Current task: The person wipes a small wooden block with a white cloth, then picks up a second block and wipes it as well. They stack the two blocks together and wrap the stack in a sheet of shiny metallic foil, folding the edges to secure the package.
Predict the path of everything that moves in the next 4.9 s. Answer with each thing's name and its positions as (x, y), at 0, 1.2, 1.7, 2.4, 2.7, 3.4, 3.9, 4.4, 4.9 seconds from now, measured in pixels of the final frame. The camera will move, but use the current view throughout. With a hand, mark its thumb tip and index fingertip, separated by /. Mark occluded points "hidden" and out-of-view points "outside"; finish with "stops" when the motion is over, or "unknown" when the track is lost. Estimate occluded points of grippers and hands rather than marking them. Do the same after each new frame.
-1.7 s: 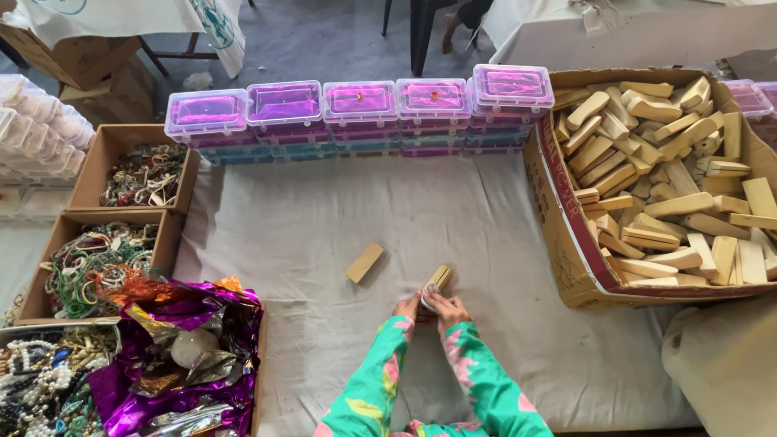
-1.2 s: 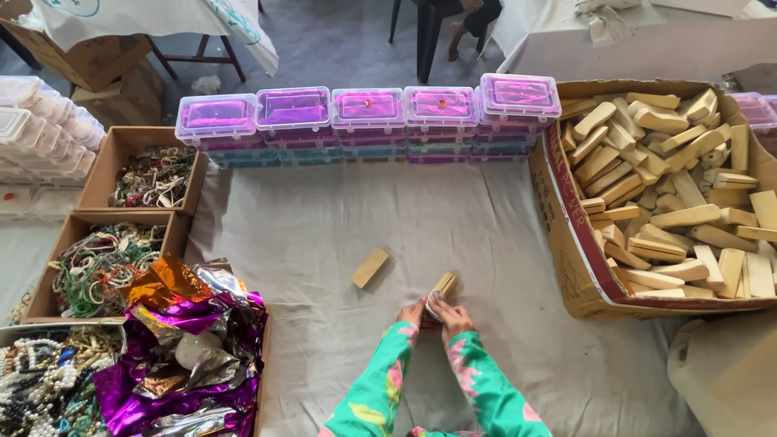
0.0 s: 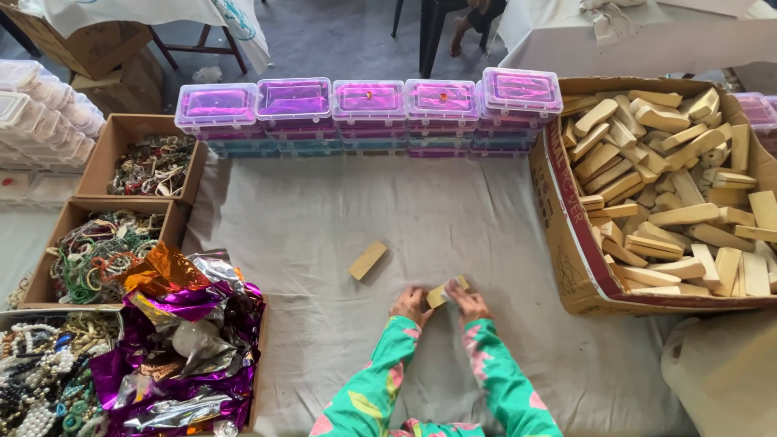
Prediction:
small wooden block: (447, 291) (452, 268) (452, 268) (452, 268) (452, 268) (452, 283) (442, 282) stops
small wooden block: (368, 259) (378, 257) (432, 280) (454, 270) (430, 273) (436, 280) stops
small white cloth: (450, 289) (532, 280) stops
left hand: (435, 307)/(427, 291) (374, 259)/(372, 243) (442, 290)/(433, 271) (417, 291)/(420, 277) (398, 285)/(401, 264) (419, 293)/(428, 264) (419, 292)/(422, 278) stops
right hand: (465, 308)/(446, 286) (472, 313)/(481, 291) (441, 297)/(445, 269) (461, 285)/(460, 265) (447, 288)/(437, 269) (449, 292)/(440, 272) (441, 296)/(436, 275) (447, 294)/(440, 274) (452, 298)/(446, 268)

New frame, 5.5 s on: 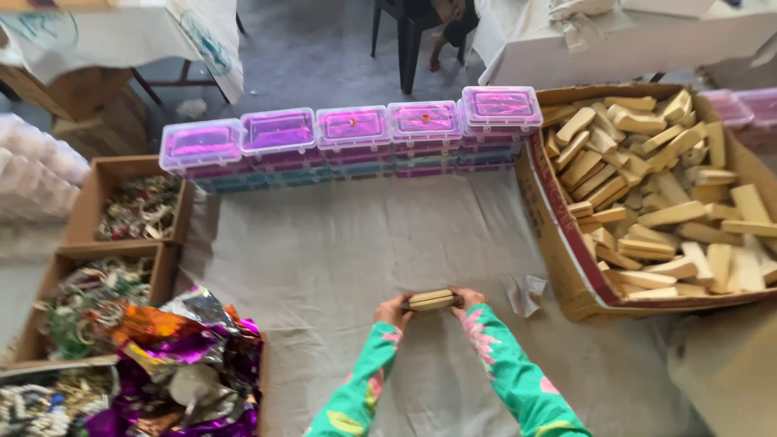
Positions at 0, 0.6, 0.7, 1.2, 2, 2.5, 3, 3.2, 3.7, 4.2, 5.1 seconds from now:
copper and silver foil sheet: hidden hidden hidden hidden hidden hidden hidden hidden hidden (223, 353) (270, 332)
round grey stone: (194, 385) (194, 385) (194, 385) (194, 385) (194, 385) (194, 385) (194, 385) (194, 385) (175, 384) (183, 375) (195, 383)
left hand: (412, 310)/(409, 291) (410, 316)/(413, 298) (412, 318)/(415, 300) (410, 316)/(408, 294) (399, 326)/(373, 305) (416, 343)/(397, 324) (405, 357)/(400, 347) (302, 384)/(294, 380) (193, 371)/(176, 367) (217, 376)/(172, 363) (216, 384)/(194, 380)
right hand: (448, 306)/(446, 283) (448, 312)/(442, 290) (449, 313)/(441, 291) (447, 308)/(439, 289) (499, 307)/(504, 289) (524, 312)/(514, 301) (433, 342)/(440, 314) (429, 341)/(436, 304) (390, 334)/(384, 322) (235, 388)/(217, 374) (313, 308)/(316, 304)

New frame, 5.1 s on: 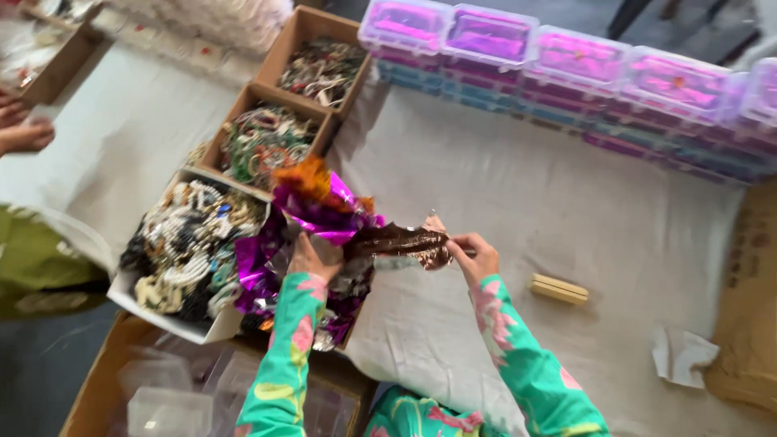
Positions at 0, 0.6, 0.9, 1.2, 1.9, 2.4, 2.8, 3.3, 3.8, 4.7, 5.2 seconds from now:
small wooden block: (559, 293) (559, 293) (559, 293) (559, 293) (559, 293) (546, 296) (595, 338) (562, 307) (558, 304) (559, 298) (552, 301)
small wooden block: (561, 285) (561, 285) (561, 285) (561, 285) (561, 285) (548, 289) (600, 332) (568, 301) (565, 299) (566, 293) (558, 297)
copper and silver foil sheet: (401, 244) (485, 253) (528, 257) (543, 276) (518, 244) (549, 244) (538, 270) (544, 265) (514, 249) (548, 266) (544, 269)
left hand: (334, 258)/(320, 246) (333, 258)/(307, 237) (408, 246)/(403, 235) (489, 239)/(485, 235) (504, 215)/(501, 211) (550, 279)/(573, 262) (548, 329)/(561, 300) (555, 354)/(563, 316) (521, 305)/(522, 283) (525, 313)/(527, 284) (524, 241)/(522, 222)
right hand: (449, 243)/(452, 240) (552, 278)/(550, 275) (597, 304)/(595, 299) (622, 328)/(621, 320) (578, 318)/(612, 293) (549, 305)/(553, 283) (586, 354)/(596, 331) (556, 320)/(572, 299) (554, 313)/(570, 295) (549, 304)/(570, 288) (546, 311)/(564, 291)

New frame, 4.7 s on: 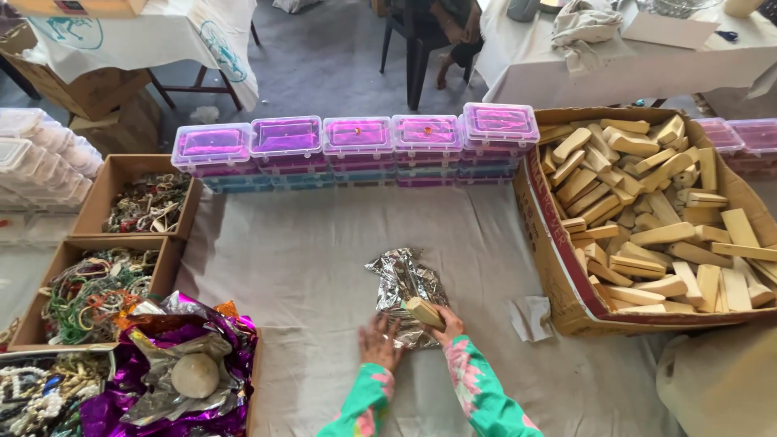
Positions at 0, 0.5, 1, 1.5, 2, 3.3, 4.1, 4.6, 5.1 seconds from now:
small wooden block: (424, 316) (420, 321) (418, 322) (414, 327) (411, 332) (419, 327) (418, 327) (412, 327) (418, 322)
small wooden block: (427, 310) (423, 315) (420, 315) (416, 319) (412, 324) (419, 320) (416, 319) (412, 317) (418, 315)
left hand: (407, 342)/(396, 316) (386, 282)/(378, 267) (399, 274)/(397, 266) (374, 255)/(361, 254) (383, 332)/(381, 308) (412, 336)/(409, 314) (406, 331)/(399, 314) (408, 338)/(403, 309) (407, 335)/(408, 313)
right hand: (420, 325)/(430, 304) (421, 332)/(426, 308) (421, 330)/(422, 308) (422, 337)/(418, 313) (420, 341)/(414, 317) (423, 335)/(422, 312) (426, 338)/(423, 309) (424, 337)/(418, 308) (417, 337)/(413, 309)

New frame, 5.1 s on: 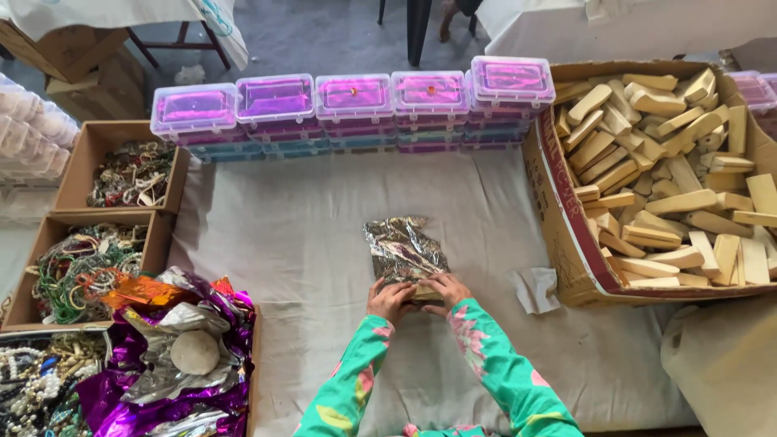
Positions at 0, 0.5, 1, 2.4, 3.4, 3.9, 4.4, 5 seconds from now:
left hand: (413, 307)/(414, 286) (415, 307)/(415, 284) (406, 298)/(411, 287) (407, 296)/(412, 269) (411, 294)/(402, 270) (406, 300)/(408, 273) (406, 300)/(407, 269) (390, 308)/(380, 281)
right hand: (424, 310)/(420, 281) (421, 297)/(416, 283) (419, 302)/(415, 282) (427, 294)/(422, 275) (427, 290)/(418, 270) (429, 287)/(421, 271) (424, 297)/(418, 266) (424, 294)/(421, 271)

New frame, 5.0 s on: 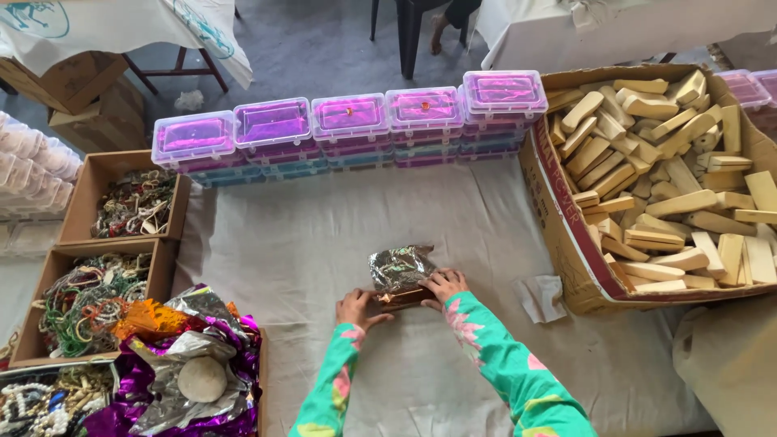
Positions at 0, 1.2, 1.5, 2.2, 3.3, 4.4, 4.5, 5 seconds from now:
left hand: (390, 320)/(379, 293) (411, 305)/(411, 289) (419, 298)/(411, 277) (405, 273)/(403, 270) (411, 290)/(411, 285) (398, 286)/(404, 273) (404, 299)/(401, 277) (403, 295)/(403, 277)
right hand: (424, 304)/(420, 281) (426, 304)/(422, 281) (427, 304)/(420, 283) (425, 302)/(419, 283) (426, 293)/(415, 265) (426, 292)/(422, 273) stops

